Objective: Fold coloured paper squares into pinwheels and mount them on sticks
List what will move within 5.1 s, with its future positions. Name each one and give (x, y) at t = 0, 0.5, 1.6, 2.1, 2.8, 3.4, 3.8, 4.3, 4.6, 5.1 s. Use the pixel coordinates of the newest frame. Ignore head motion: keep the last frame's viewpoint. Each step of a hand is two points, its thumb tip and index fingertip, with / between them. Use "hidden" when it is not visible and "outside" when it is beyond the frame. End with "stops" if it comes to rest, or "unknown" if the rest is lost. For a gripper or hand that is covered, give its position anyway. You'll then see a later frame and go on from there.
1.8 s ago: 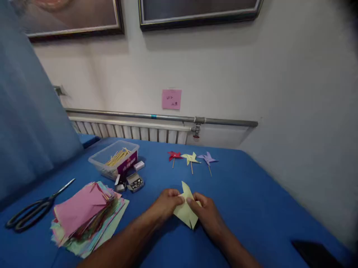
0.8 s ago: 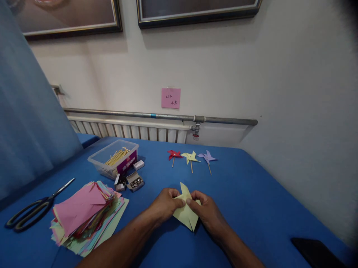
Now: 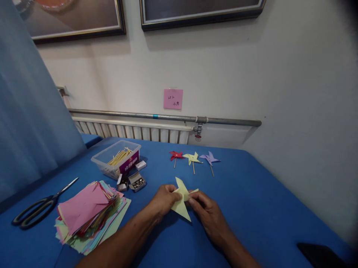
pale yellow paper pinwheel: (183, 199) (187, 200) (187, 200) (188, 202) (187, 208) (177, 190) (177, 191) (181, 192) (186, 197) (190, 204)
left hand: (182, 197)/(178, 197) (186, 199)/(181, 199) (187, 198)/(182, 199) (188, 202)/(183, 201) (189, 204)/(187, 203) (178, 184)/(174, 187) (179, 186)/(175, 187) (185, 190)/(181, 191) (192, 197)/(190, 198) (194, 204)/(194, 206)
right hand: (190, 197)/(186, 201) (188, 195)/(195, 179) (189, 193)/(185, 196) (186, 197)/(191, 201) (185, 203)/(189, 206) (183, 206)/(183, 190) (185, 203)/(183, 192) (186, 198)/(183, 203) (187, 194)/(194, 196) (188, 195)/(194, 204)

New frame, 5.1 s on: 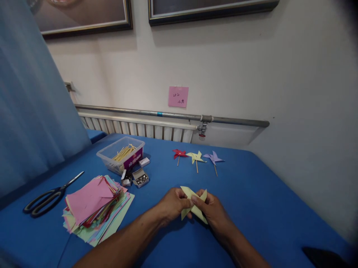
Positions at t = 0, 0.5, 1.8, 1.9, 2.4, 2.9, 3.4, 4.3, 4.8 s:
pale yellow paper pinwheel: (194, 203) (192, 201) (191, 200) (193, 199) (195, 195) stops
left hand: (197, 202)/(197, 205) (193, 202)/(193, 202) (191, 196)/(188, 199) (191, 197)/(188, 199) (145, 174)/(145, 176) (141, 175)/(140, 178) (153, 174)/(154, 175) (172, 190)/(170, 195) (170, 190)/(170, 194)
right hand: (192, 193)/(197, 202) (191, 194)/(193, 201) (189, 198)/(193, 201) (190, 197)/(193, 200) (193, 194)/(194, 195) stops

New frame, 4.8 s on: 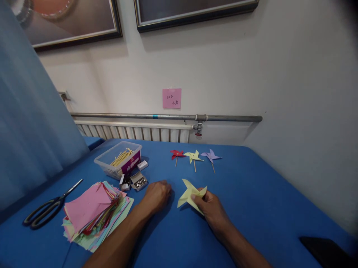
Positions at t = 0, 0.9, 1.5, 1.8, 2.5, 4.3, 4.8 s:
left hand: (168, 192)/(169, 195) (185, 196)/(187, 198) stops

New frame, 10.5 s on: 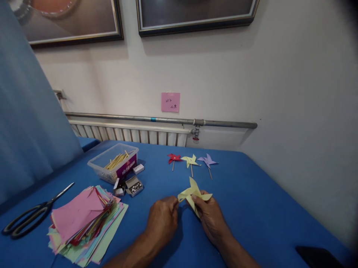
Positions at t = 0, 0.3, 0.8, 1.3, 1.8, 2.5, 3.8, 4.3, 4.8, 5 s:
pale yellow paper pinwheel: (194, 194) (194, 193) (193, 193) (193, 196) (194, 195) (194, 195) (196, 192) (196, 192) (201, 191) (203, 192)
thin wooden stick: (180, 202) (179, 202) (179, 202) (179, 204) (179, 203) (179, 203) (181, 204) (182, 205) (185, 204) (186, 207)
left hand: (174, 205)/(177, 214) (173, 204)/(176, 213) (174, 205)/(177, 214) (173, 206)/(177, 215) (173, 206)/(178, 213) (174, 206)/(178, 212) (177, 207)/(179, 215) (178, 208)/(181, 215) (177, 207)/(180, 212) (173, 213)/(175, 218)
right hand: (191, 193)/(194, 195) (191, 193)/(194, 196) (190, 193)/(193, 193) (190, 194)/(194, 197) (191, 193)/(195, 196) (192, 193)/(195, 194) (193, 192)/(196, 195) (193, 192)/(197, 192) (197, 189)/(201, 188) (199, 191)/(203, 188)

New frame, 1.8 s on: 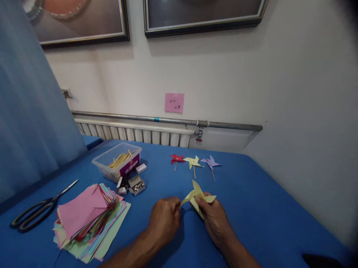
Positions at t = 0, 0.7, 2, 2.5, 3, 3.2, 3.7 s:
pale yellow paper pinwheel: (197, 197) (198, 197) (200, 194) (199, 194) (204, 193) (206, 194) (170, 155)
thin wooden stick: (182, 204) (182, 205) (184, 206) (184, 206) (186, 205) (187, 208) (165, 166)
left hand: (175, 207)/(180, 214) (176, 207)/(180, 213) (180, 208)/(182, 216) (180, 209)/(183, 216) (180, 209)/(182, 214) (176, 214)/(177, 219) (161, 174)/(162, 177)
right hand: (194, 195)/(199, 198) (195, 195)/(198, 196) (196, 193)/(199, 196) (196, 194)/(200, 194) (200, 191)/(204, 190) (203, 192)/(206, 190) (196, 193)/(199, 191)

